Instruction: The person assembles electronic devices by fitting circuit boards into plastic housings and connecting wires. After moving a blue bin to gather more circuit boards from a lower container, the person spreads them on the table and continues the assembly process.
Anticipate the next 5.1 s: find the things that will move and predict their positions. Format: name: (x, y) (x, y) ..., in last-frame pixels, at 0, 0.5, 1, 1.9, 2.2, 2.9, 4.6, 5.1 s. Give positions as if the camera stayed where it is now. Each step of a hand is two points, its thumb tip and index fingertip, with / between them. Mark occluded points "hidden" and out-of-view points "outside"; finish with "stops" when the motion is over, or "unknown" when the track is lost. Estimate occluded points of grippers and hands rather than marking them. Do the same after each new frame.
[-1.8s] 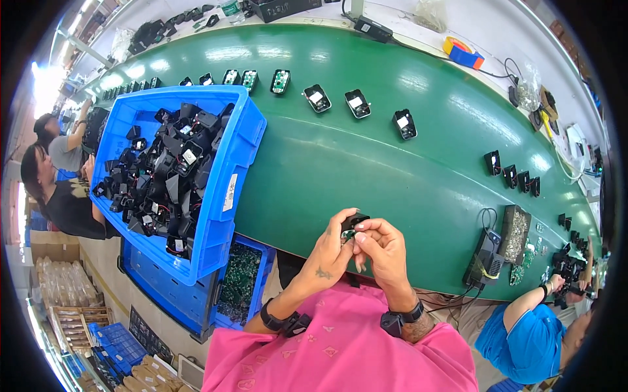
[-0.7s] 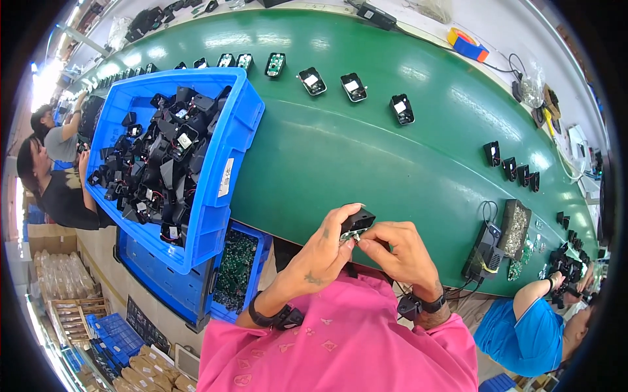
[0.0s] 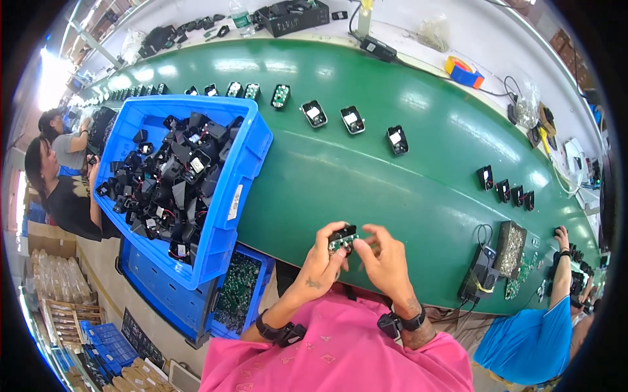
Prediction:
black plastic housing: (342, 237) (345, 239) (353, 229) (350, 242) (354, 240) (431, 151) (389, 139) (389, 139)
green circuit board: (342, 243) (349, 243) (350, 245) (350, 238) (353, 235) (430, 151) (389, 138) (389, 138)
left hand: (344, 255)/(339, 223) (346, 254)/(343, 224) (347, 241)/(348, 217) (342, 244)/(341, 224) (344, 242)/(343, 221) (323, 260)/(321, 253) (239, 308)/(229, 307) (237, 295)/(235, 292)
right hand: (356, 246)/(357, 248) (357, 245)/(358, 251) (357, 252)/(361, 258) (357, 242)/(357, 224) (356, 237)/(356, 218) (431, 157)/(443, 133) (242, 287)/(246, 286) (253, 281)/(251, 282)

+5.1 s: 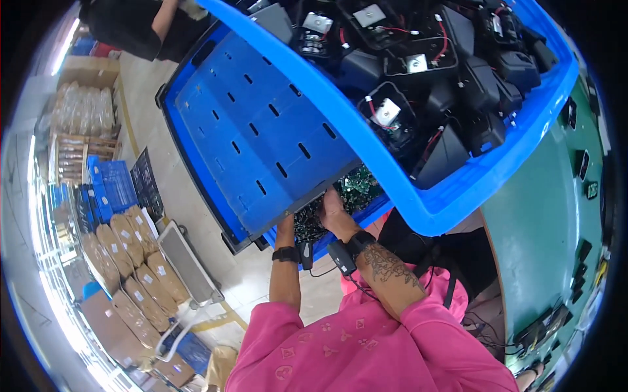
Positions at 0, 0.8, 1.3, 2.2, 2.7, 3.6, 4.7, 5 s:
bunch of green circuit boards: hidden (316, 222) (340, 218) (523, 241) (544, 251) stops
left hand: (293, 201)/(290, 196) (320, 223)/(312, 203) (350, 235)/(339, 207) (531, 287)/(550, 252) (544, 294)/(567, 266) (336, 201)/(336, 174) (296, 196)/(268, 189) (290, 199)/(260, 195)
right hand: (321, 193)/(316, 192) (336, 205)/(319, 203) (362, 219)/(342, 213) (538, 277)/(539, 253) (557, 289)/(558, 281) (342, 162)/(357, 171) (351, 180)/(346, 176) (346, 169)/(348, 173)

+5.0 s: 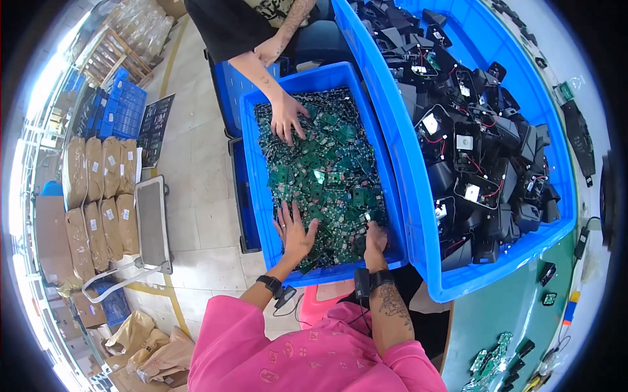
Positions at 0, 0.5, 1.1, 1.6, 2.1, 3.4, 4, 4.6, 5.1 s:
bunch of green circuit boards: hidden hidden hidden (336, 229) (340, 231) (506, 340) (496, 314) (495, 319) (495, 319)
left hand: (314, 221)/(291, 203) (308, 224)/(285, 207) (323, 218)/(302, 198) (342, 219)/(334, 198) (353, 233)/(347, 213) (477, 378)/(504, 368) (481, 341)/(509, 323) (451, 333)/(462, 322) (323, 250)/(323, 230)
right hand: (370, 223)/(368, 227) (365, 238)/(365, 239) (361, 240)/(359, 218) (342, 227)/(340, 217) (355, 223)/(343, 220) (486, 369)/(508, 352) (486, 354)/(494, 343) (471, 370)/(477, 369) (397, 296)/(398, 287)

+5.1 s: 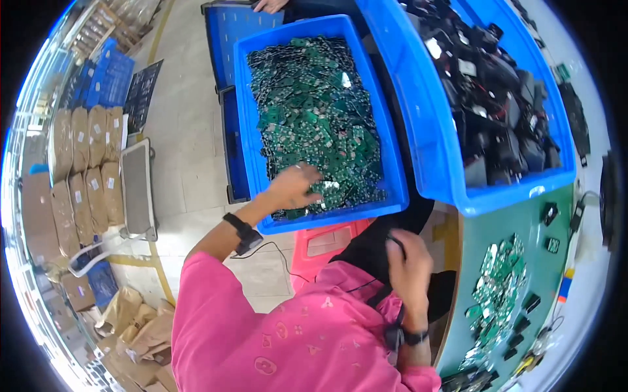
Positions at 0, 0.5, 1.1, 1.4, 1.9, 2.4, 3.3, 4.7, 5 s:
left hand: (319, 196)/(320, 176) (349, 213)/(352, 189) (326, 212)/(328, 198) (309, 209)/(310, 196) (293, 193)/(287, 172) (298, 185)/(277, 167) (295, 183)/(277, 168) (320, 175)/(309, 156) (318, 151)/(308, 124)
right hand: (402, 245)/(403, 235) (365, 198)/(371, 199) (366, 186)/(379, 192) (365, 184)/(371, 194) (358, 176)/(361, 184) (349, 200)/(347, 183) (344, 178)/(338, 191) (336, 177)/(321, 171) (332, 176)/(322, 173)

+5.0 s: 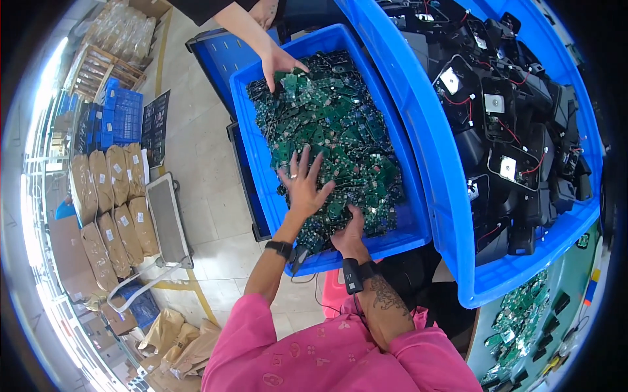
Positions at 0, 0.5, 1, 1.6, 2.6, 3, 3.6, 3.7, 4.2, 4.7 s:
black plastic housing: (583, 240) (583, 240) (583, 240) (583, 240) (583, 240) (583, 240) (583, 240) (583, 240) (582, 226) (571, 202)
green circuit board: (583, 240) (583, 240) (583, 240) (583, 240) (583, 240) (583, 240) (583, 240) (583, 240) (584, 226) (573, 204)
bunch of green circuit boards: hidden (328, 214) (326, 209) (294, 159) (537, 280) (536, 257) (533, 263) stops
black plastic housing: hidden hidden hidden hidden (575, 186) (575, 186) (575, 186) (576, 179) (578, 217) (505, 262)
left hand: (333, 183)/(319, 156) (329, 197)/(319, 172) (332, 203)/(322, 185) (284, 184)/(265, 134) (541, 292)/(556, 273) (536, 263)/(556, 241) (561, 230)/(580, 202) (560, 202)/(578, 174) (566, 233)/(580, 199) (494, 274)/(511, 242)
right hand: (351, 203)/(342, 200) (344, 200)/(328, 198) (342, 196)/(322, 197) (308, 165)/(269, 156) (543, 297)/(551, 261) (526, 289)/(527, 274) (518, 309)/(519, 310) (522, 313)/(521, 314) (576, 224)/(582, 230) (561, 201)/(571, 202)

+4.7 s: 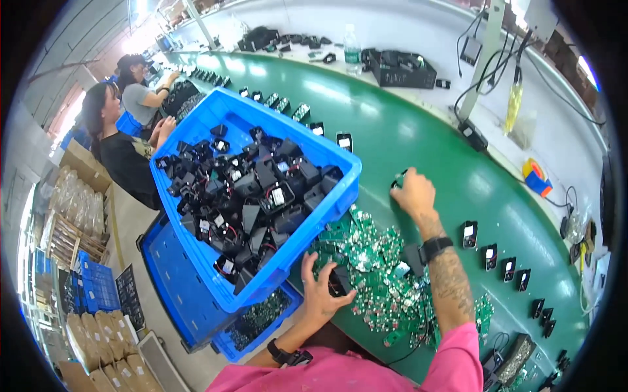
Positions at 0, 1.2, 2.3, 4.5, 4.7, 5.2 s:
black plastic housing: (339, 281) (370, 308) (376, 319) (392, 304) (395, 318) (391, 322)
green circuit board: hidden hidden (405, 337) (386, 311) (384, 323) (383, 331)
left hand: (352, 293)/(332, 266) (376, 325)/(364, 284) (383, 334)/(379, 330) (379, 316)/(390, 287) (378, 328)/(394, 299) (375, 334)/(390, 301)
right hand: (395, 190)/(411, 178) (381, 310)/(382, 306) (410, 339)/(405, 339) (401, 323)/(399, 316) (397, 328)/(393, 321) (387, 342)/(388, 342)

